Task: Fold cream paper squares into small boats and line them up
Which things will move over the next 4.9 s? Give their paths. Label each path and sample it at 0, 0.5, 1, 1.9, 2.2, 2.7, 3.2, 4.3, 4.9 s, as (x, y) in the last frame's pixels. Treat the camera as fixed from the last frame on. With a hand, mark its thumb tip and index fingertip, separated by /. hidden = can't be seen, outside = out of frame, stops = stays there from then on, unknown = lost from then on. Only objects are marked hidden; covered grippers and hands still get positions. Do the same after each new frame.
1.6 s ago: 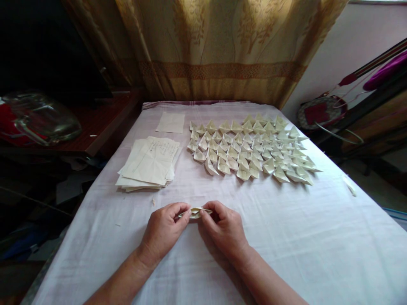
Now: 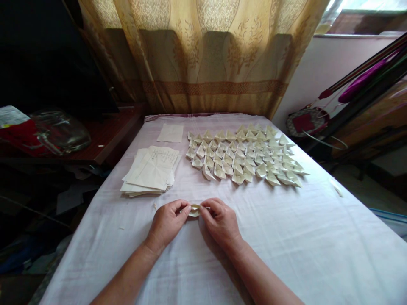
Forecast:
cream paper boat: (194, 210) (196, 213) (195, 213) (194, 213) (196, 211) (194, 206) (194, 171) (187, 163) (187, 163)
left hand: (190, 207)/(192, 208) (186, 209)/(186, 215) (187, 208)/(187, 215) (190, 213)/(189, 215) (190, 209)/(190, 205) (187, 203)/(188, 198) (177, 193)/(176, 191) (163, 191)/(162, 182) (154, 185)/(156, 185)
right hand: (202, 207)/(199, 210) (204, 208)/(202, 212) (202, 209)/(201, 214) (201, 211)/(201, 217) (204, 209)/(201, 209) (202, 217)/(199, 215) (198, 176)/(196, 178) (193, 203)/(192, 205) (193, 202)/(191, 205)

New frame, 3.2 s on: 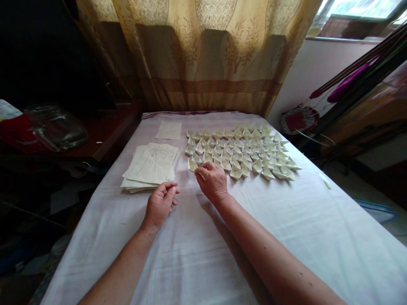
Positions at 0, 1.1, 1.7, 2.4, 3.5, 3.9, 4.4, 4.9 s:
cream paper boat: (193, 166) (186, 159) stops
cream paper square: (151, 166) (151, 166) (151, 167) (192, 182) (199, 197) (200, 203) (200, 203) (197, 198)
left hand: (178, 187)/(177, 185) (163, 186)/(162, 178) (154, 181)/(156, 181) (175, 200)/(183, 198) (188, 211)/(196, 209) (188, 223)/(191, 226) (189, 211)/(198, 198) (207, 229)/(207, 206)
right hand: (197, 171)/(196, 173) (193, 197)/(192, 199) (193, 197)/(191, 199) (208, 191)/(200, 179) (222, 212)/(210, 198) (219, 214)/(218, 219) (213, 198)/(215, 206) (212, 194)/(215, 201)

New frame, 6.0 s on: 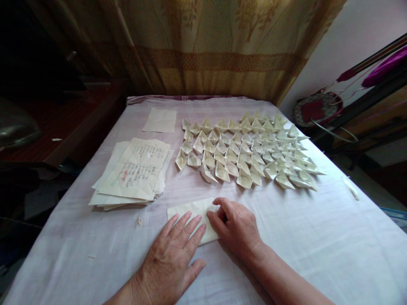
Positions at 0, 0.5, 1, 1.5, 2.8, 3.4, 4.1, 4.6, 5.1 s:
cream paper square: (196, 218) (196, 219) (198, 218) (197, 219) (194, 219) (204, 246) (197, 229) (198, 223) (197, 224)
left hand: (206, 258)/(207, 229) (206, 258)/(206, 228) (200, 254)/(206, 228) (196, 270)/(210, 240) (197, 237)/(197, 246) (185, 264)/(191, 260) (181, 245)/(185, 225) (194, 258)/(200, 236) (199, 264)/(198, 230)
right hand: (213, 209)/(213, 206) (216, 217)/(216, 217) (217, 230)/(219, 226) (223, 227)/(224, 224) (220, 240)/(216, 224) (225, 253)/(214, 253) (211, 224)/(217, 231) (207, 218)/(203, 204) (207, 216)/(206, 203)

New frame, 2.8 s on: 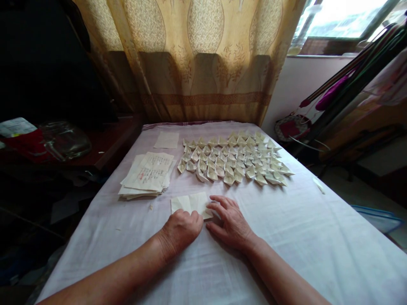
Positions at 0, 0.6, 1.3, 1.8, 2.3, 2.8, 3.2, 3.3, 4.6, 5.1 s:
cream paper square: (191, 206) (197, 222) (193, 212) (194, 210) (193, 211) stops
left hand: (193, 219)/(193, 226) (183, 231)/(188, 231) (181, 222)/(184, 206) (190, 231)/(195, 218) (194, 237)/(194, 215) (194, 238)/(194, 214) (194, 239)/(194, 215) (193, 240)/(196, 217) (179, 241)/(186, 226) (176, 237)/(184, 221)
right hand: (211, 223)/(207, 209) (213, 229)/(205, 228) (204, 211)/(208, 216) (201, 207)/(198, 197) (201, 206)/(200, 196) (201, 204)/(201, 198) (198, 215)/(200, 214) (202, 214)/(203, 213) (207, 210)/(207, 211) (190, 233)/(183, 229)

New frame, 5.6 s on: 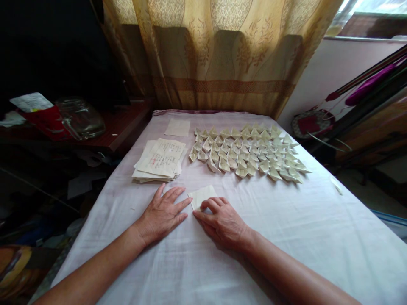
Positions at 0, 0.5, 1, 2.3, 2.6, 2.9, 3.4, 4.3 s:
cream paper square: (202, 197) (203, 197) (202, 198) (204, 201) (204, 208) stops
left hand: (187, 213)/(192, 201) (192, 208)/(195, 195) (190, 215)/(198, 201) (192, 211)/(201, 205) (196, 219)/(202, 217) (197, 211)/(201, 200) (198, 213)/(207, 208) (198, 214)/(207, 208)
right hand: (201, 221)/(193, 215) (200, 220)/(193, 214) (218, 223)/(213, 203) (214, 212)/(206, 210) (214, 218)/(209, 217) (212, 212)/(214, 217) (211, 209)/(214, 215) (212, 208)/(212, 209)

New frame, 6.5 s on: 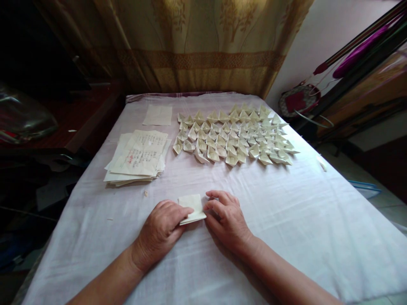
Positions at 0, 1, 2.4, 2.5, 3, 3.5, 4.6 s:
left hand: (185, 219)/(194, 213) (186, 211)/(186, 196) (190, 226)/(197, 209) (188, 229)/(195, 212) (182, 232)/(189, 214) (181, 230)/(188, 215) (179, 230)/(188, 213)
right hand: (208, 211)/(204, 211) (202, 209)/(203, 214) (203, 206)/(195, 201) (202, 206)/(195, 202) (196, 207)/(198, 206) (202, 207)/(198, 204) (198, 230)/(193, 202)

